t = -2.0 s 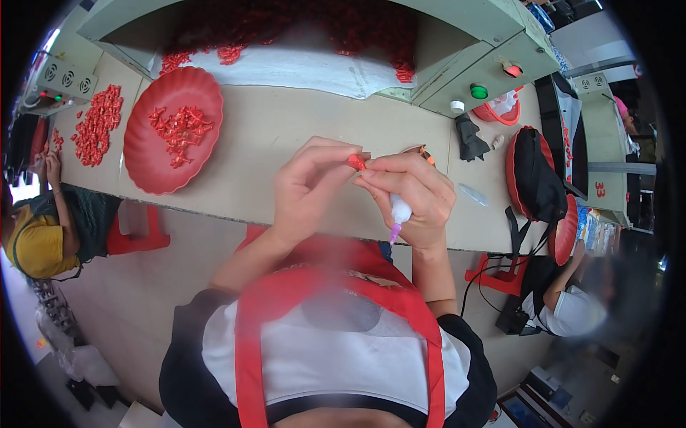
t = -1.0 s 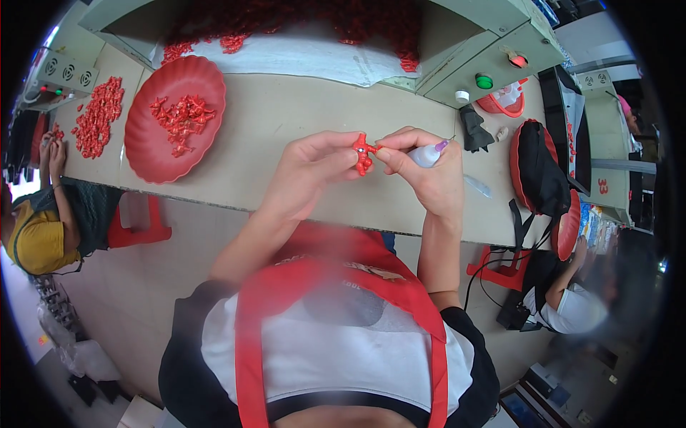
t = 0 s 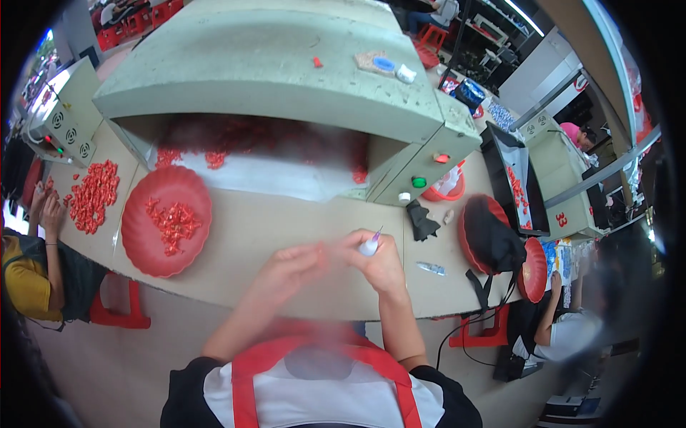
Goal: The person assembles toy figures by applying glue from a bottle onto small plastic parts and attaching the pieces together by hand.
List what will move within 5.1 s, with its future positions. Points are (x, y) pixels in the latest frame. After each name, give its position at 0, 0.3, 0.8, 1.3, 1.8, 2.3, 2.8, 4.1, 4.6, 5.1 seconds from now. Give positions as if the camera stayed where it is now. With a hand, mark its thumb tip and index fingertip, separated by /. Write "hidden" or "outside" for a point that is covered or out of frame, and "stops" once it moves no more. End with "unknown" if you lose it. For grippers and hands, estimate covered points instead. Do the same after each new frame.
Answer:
glue bottle with purple nozzle: (369, 247) (370, 250) (375, 247) (373, 250) (373, 250) (373, 251) (391, 259) (364, 286) stops
red toy figure body: (322, 257) (322, 260) (324, 253) (323, 256) (323, 256) (322, 257) (322, 249) (313, 242) hidden hidden
orange and black striped cloth: hidden hidden hidden hidden hidden hidden (359, 250) (366, 225) stops
left hand: (310, 253)/(324, 246) (312, 256)/(325, 248) (310, 250)/(325, 244) (310, 251)/(325, 247) (310, 251)/(327, 248) (306, 255)/(331, 250) (310, 247)/(328, 243) (316, 252)/(307, 237) unknown
right hand: (337, 250)/(338, 246) (336, 253)/(337, 247) (339, 251)/(339, 244) (339, 251)/(339, 246) (339, 252)/(338, 245) (342, 251)/(339, 246) (365, 251)/(364, 248) (348, 284)/(361, 265) (346, 281)/(358, 265) (345, 281)/(354, 265)

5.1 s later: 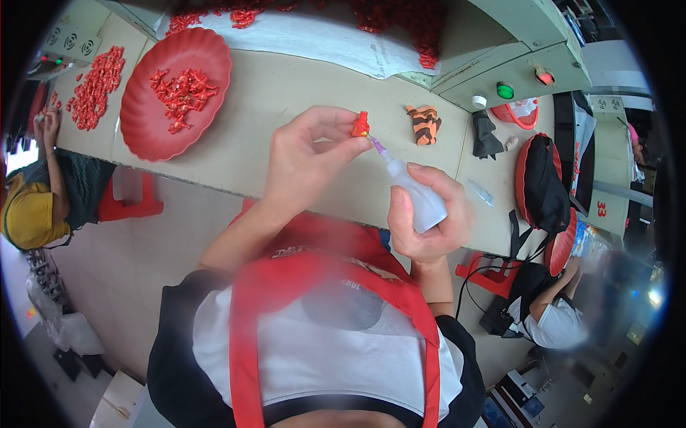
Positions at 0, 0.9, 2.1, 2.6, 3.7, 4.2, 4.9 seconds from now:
glue bottle with purple nozzle: (418, 199) (271, 16) (292, 38) (404, 135) (422, 173) (411, 179) (415, 161)
red toy figure body: hidden (270, 114) (236, 130) (285, 129) (350, 136) (350, 139) (354, 141)
small red toy arm: hidden hidden hidden (353, 145) (370, 145) stops
right hand: (398, 188)/(417, 169) (253, 33)/(257, 26) (279, 46)/(285, 41) (379, 134)/(382, 128) (378, 157)/(381, 145) stops

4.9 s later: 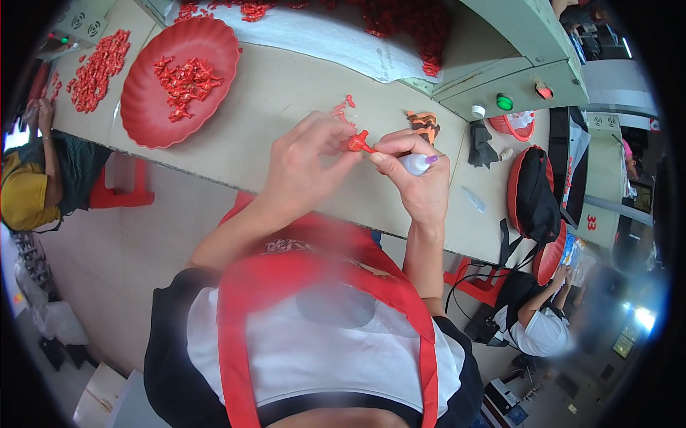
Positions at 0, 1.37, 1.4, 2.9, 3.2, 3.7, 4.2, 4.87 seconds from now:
glue bottle with purple nozzle: (415, 164) (411, 149) (411, 149) (407, 183) (403, 197) (410, 189) (413, 184) (434, 179)
small red toy arm: (369, 149) (368, 142) (368, 142) (367, 150) (364, 160) (364, 159) (368, 160) (404, 155)
left hand: (352, 153)/(350, 131) (352, 147)/(349, 128) (352, 147)/(349, 127) (356, 147)/(350, 121) (356, 155)/(350, 129) (362, 174)/(359, 131) (360, 173)/(359, 140) (362, 156)/(368, 134)
right hand: (374, 158)/(381, 149) (372, 150)/(376, 139) (373, 150)/(376, 139) (373, 160)/(382, 152) (369, 168)/(380, 163) (372, 169)/(378, 162) (372, 170)/(380, 162) (408, 166)/(411, 164)

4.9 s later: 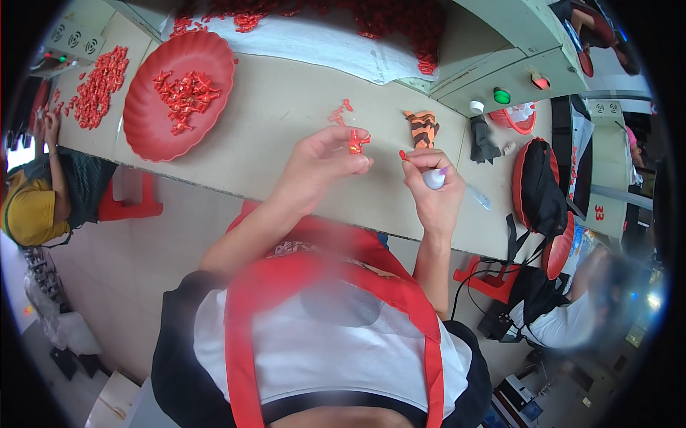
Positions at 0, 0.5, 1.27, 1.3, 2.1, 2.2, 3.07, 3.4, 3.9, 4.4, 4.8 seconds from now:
glue bottle with purple nozzle: (434, 178) (431, 189) (414, 185) (415, 185) (418, 184) (419, 186) (429, 146) (434, 163) (371, 183) (434, 172) (435, 161)
red toy figure body: (356, 142) (363, 146) (362, 155) (362, 156) (357, 172) (357, 172) (353, 163) (364, 156) (368, 169) (372, 181) (361, 167)
small red toy arm: (366, 139) hidden hidden hidden hidden hidden (367, 161) hidden hidden hidden (376, 166)
orange and black striped cloth: (422, 128) (422, 128) (422, 128) (422, 128) (422, 128) (422, 128) (420, 125) (382, 132) (386, 145) (391, 157) (427, 141)
small red toy arm: (403, 155) (382, 167) (372, 163) (372, 163) (367, 182) (365, 182) (343, 151) hidden hidden hidden (349, 154)
left hand: (360, 159)/(365, 137) (368, 161)/(366, 135) (362, 169)/(367, 144) (363, 171)/(368, 145) (360, 189)/(367, 156) (359, 189)/(366, 157) (331, 148)/(360, 151) (339, 141)/(366, 143) (350, 177)/(364, 175) (356, 166)/(380, 173) (336, 152)/(370, 155)
right hand: (407, 167)/(411, 164) (394, 177)/(398, 174) (382, 170)/(388, 167) (382, 171)/(388, 167) (374, 190)/(380, 184) (373, 192)/(379, 186) (419, 140)/(427, 138) (392, 156)/(395, 140) (369, 192)/(364, 178) (405, 167)/(408, 155) (421, 153)/(431, 149)

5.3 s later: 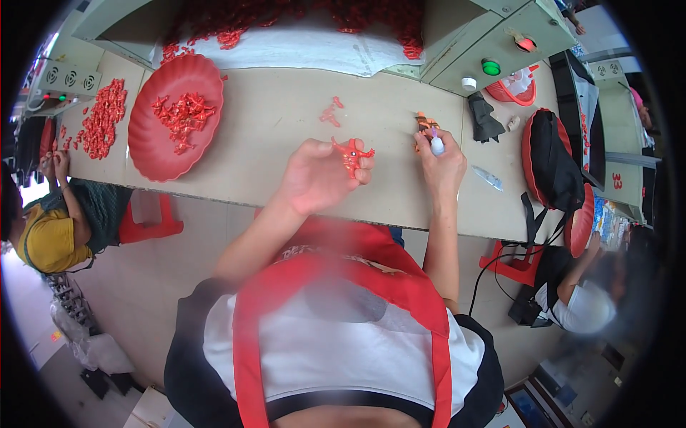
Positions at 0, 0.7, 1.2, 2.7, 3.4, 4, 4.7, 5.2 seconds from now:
glue bottle with purple nozzle: (436, 144) (435, 145) (432, 142) (449, 148) (437, 162) (439, 197) (421, 196) (419, 197)
red toy figure body: (350, 160) (347, 157) (338, 151) hidden hidden hidden hidden hidden
small red toy arm: (366, 156) (363, 154) (353, 147) hidden hidden hidden hidden hidden
orange and black striped cloth: (424, 126) (424, 126) (421, 121) (440, 128) (457, 123) stops
right hand: (421, 135)/(430, 135) (420, 137)/(428, 138) (418, 136)/(427, 134) (426, 141)/(429, 134) (419, 177)/(435, 143) (412, 194)/(436, 166) (396, 194)/(416, 166) (391, 191)/(415, 166)

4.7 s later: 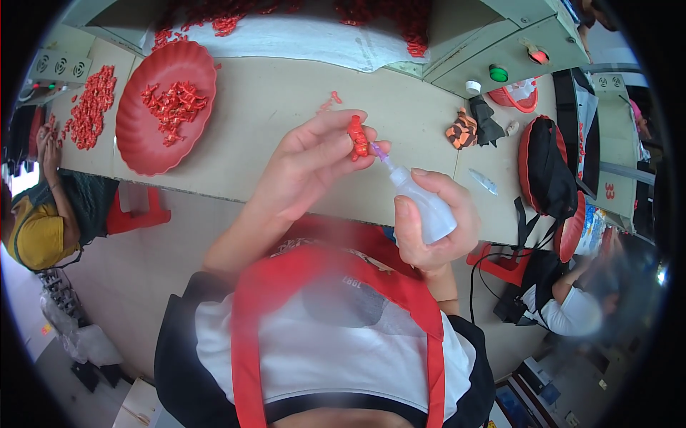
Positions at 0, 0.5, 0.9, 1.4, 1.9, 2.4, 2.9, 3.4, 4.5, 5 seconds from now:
glue bottle with purple nozzle: (423, 207) (422, 207) (419, 208) (419, 186) (398, 24) (394, 15) (405, 106) (421, 142) (391, 175) (398, 182)
red toy figure body: (358, 138) (359, 140) (358, 140) (343, 130) (299, 127) (288, 124) (325, 126) (341, 130) (344, 133) (349, 146)
small red toy arm: hidden hidden hidden hidden hidden hidden hidden (372, 129) (354, 145) (356, 154)
left hand: (342, 137)/(361, 116) (342, 139)/(363, 116) (341, 140)/(362, 117) (327, 130)/(341, 110) (284, 127)/(298, 108) (272, 125)/(286, 106) (310, 122)/(327, 108) (327, 132)/(341, 114) (334, 144)/(336, 137) (338, 154)/(347, 151)
right hand: (398, 202)/(421, 175) (393, 199)/(421, 176) (392, 199)/(417, 179) (396, 183)/(414, 159) (385, 31)/(389, 25) (383, 23)/(389, 15) (386, 90)/(380, 84) (375, 138)/(375, 124) (359, 153)/(362, 140) (367, 165)/(370, 154)

